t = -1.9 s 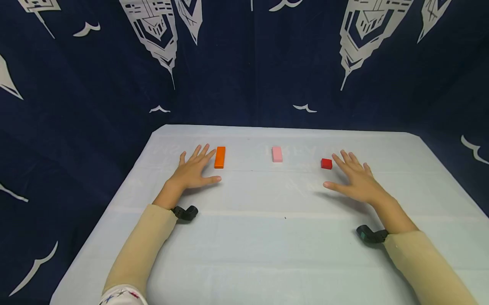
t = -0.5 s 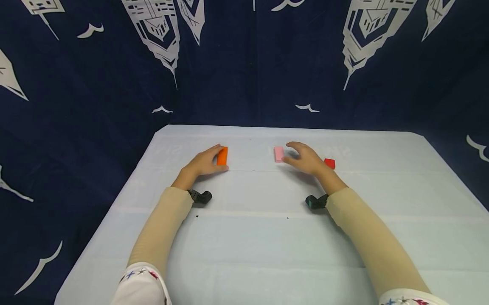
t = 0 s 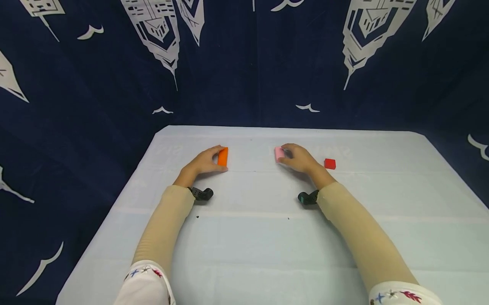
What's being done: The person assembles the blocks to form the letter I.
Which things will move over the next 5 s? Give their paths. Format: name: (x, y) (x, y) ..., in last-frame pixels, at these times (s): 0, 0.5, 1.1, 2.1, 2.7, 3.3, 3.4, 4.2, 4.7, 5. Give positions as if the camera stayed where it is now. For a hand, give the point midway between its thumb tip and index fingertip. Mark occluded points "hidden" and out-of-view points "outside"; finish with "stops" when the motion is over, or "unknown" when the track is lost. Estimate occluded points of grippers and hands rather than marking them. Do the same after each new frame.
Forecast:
long orange block: (223, 158) (223, 158) (223, 158) (224, 157) (234, 162) (245, 167) (247, 167) (261, 174) (266, 177) (268, 179)
left hand: (231, 158) (230, 158) (230, 158) (232, 158) (241, 162) (253, 168) (255, 168) (269, 175) (274, 178) (276, 180)

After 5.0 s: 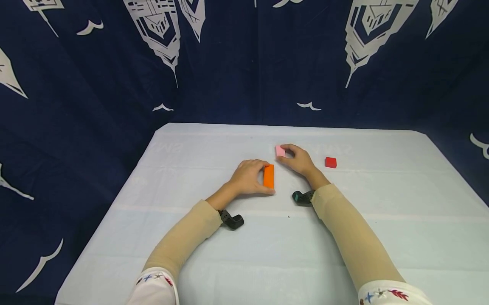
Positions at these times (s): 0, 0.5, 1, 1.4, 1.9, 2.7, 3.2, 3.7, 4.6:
pink block: (280, 152) (280, 152) (280, 152) (281, 152) (282, 154) (280, 159) (278, 169) (275, 183) (271, 203)
right hand: (285, 153) (285, 152) (285, 152) (286, 153) (287, 154) (285, 159) (282, 170) (279, 184) (275, 205)

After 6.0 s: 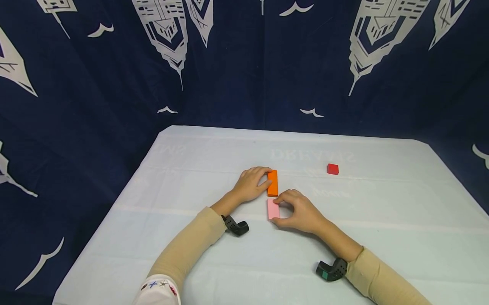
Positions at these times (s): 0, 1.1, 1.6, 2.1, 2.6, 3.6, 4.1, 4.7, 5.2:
right hand: (278, 213) (277, 209) (278, 208) (278, 208) (277, 208) (278, 208) (279, 208) (281, 206) (302, 186)

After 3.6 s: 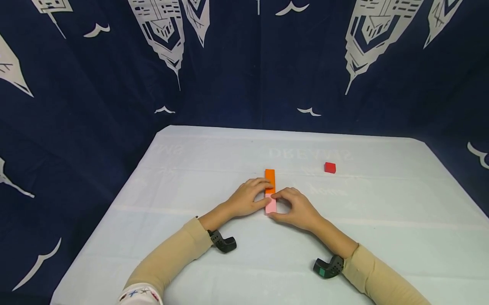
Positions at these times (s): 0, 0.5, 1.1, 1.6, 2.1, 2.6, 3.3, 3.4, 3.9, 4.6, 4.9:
small red block: (330, 168) (330, 168) (330, 168) (330, 168) (330, 168) (330, 168) (330, 168) (330, 168) (330, 168) (314, 163) (297, 159)
right hand: (276, 207) (276, 207) (278, 204) (299, 185) (321, 170) (335, 167) (338, 168) (338, 168) (338, 169) (322, 162) (305, 159)

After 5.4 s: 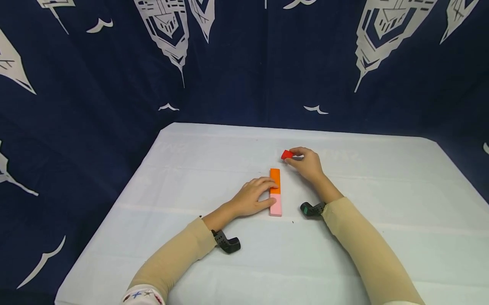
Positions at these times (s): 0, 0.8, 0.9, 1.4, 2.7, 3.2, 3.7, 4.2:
small red block: (287, 155) (276, 159) stops
right hand: (293, 156) (282, 159) (282, 160) (282, 161) (282, 161) (283, 161) (290, 161) unknown

